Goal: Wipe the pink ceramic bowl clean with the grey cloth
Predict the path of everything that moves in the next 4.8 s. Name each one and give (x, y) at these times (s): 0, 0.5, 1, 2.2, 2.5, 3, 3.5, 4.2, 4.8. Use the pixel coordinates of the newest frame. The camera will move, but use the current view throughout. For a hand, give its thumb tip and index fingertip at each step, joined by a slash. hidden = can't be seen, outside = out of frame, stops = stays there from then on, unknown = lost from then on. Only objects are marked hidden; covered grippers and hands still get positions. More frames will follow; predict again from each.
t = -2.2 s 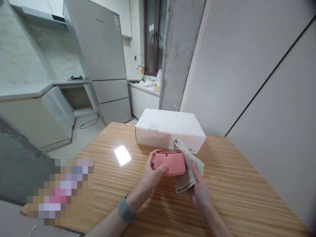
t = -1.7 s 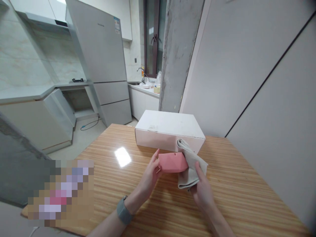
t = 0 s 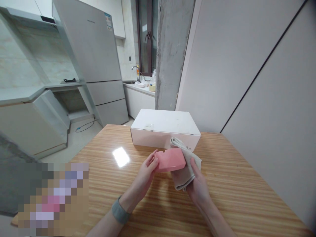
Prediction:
pink ceramic bowl: (170, 160) (167, 162) (171, 162) (172, 163) (171, 165) (167, 166) (171, 163) (168, 166) (168, 170)
left hand: (158, 157)/(161, 151) (158, 159)/(159, 151) (158, 157)/(162, 153) (159, 158)/(161, 153) (161, 162)/(160, 151) (162, 164)/(160, 152) (159, 159)/(161, 152) (163, 164)/(161, 151) (160, 161)/(171, 162)
right hand: (191, 155)/(180, 152) (186, 161)/(179, 156) (190, 156)/(181, 152) (189, 157)/(181, 153) (191, 154)/(180, 151) (184, 162)/(179, 154) (189, 158)/(180, 153) (186, 159)/(177, 153) unknown

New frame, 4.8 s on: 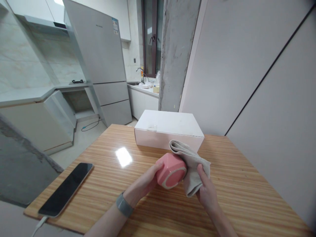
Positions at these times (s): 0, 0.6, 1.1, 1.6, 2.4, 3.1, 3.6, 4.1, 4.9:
pink ceramic bowl: (171, 170) (171, 172) (168, 167) (161, 160) (161, 158) (166, 159) stops
folded grey cloth: (189, 166) (190, 164) (187, 166) (179, 171) (180, 168) (183, 169) stops
left hand: (163, 161)/(173, 163) (159, 163)/(173, 166) (159, 161)/(169, 162) (148, 151)/(165, 153) (160, 161)/(155, 148) (160, 157)/(158, 153) (165, 163)/(157, 150) (159, 156)/(158, 151) (169, 167)/(156, 147)

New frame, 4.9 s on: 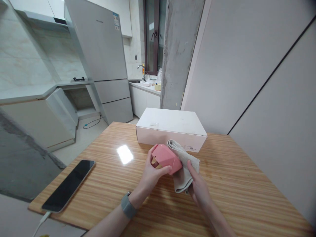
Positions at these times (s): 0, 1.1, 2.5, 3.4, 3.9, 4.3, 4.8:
pink ceramic bowl: (167, 159) (169, 162) (171, 163) (171, 162) (171, 169) (174, 169) (171, 165)
folded grey cloth: (185, 167) (186, 168) (187, 168) (190, 168) (195, 163) (188, 165) (185, 165)
left hand: (171, 166)/(157, 145) (168, 163)/(160, 149) (174, 171)/(164, 150) (170, 163)/(163, 150) (160, 159)/(167, 154) (172, 171)/(169, 154) (171, 167)/(164, 152)
right hand: (188, 158)/(179, 155) (186, 160)/(178, 154) (190, 159)/(180, 157) (192, 158)/(182, 158) (200, 157)/(193, 152) (189, 158)/(176, 155) (186, 160)/(176, 157)

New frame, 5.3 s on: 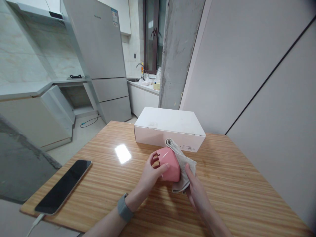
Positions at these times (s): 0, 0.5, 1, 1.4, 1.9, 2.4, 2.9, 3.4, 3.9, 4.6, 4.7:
pink ceramic bowl: (168, 165) (166, 160) (165, 162) (165, 161) (162, 160) (182, 170) (220, 174) stops
folded grey cloth: (184, 166) (183, 166) (182, 167) (184, 166) (211, 191) (240, 227) (245, 232) (241, 226) stops
left hand: (168, 164)/(160, 152) (173, 170)/(157, 147) (164, 159)/(157, 151) (173, 172)/(161, 146) (169, 170)/(161, 147) (189, 184)/(184, 156) (239, 190)/(227, 154) (247, 190)/(230, 157) (179, 193)/(175, 208) (165, 206)/(162, 218) (165, 206)/(162, 219)
right hand: (185, 162)/(176, 158) (187, 160)/(177, 156) (185, 162)/(176, 160) (190, 156)/(179, 156) (228, 187)/(216, 187) (259, 236)/(247, 207) outside/(258, 218) unknown

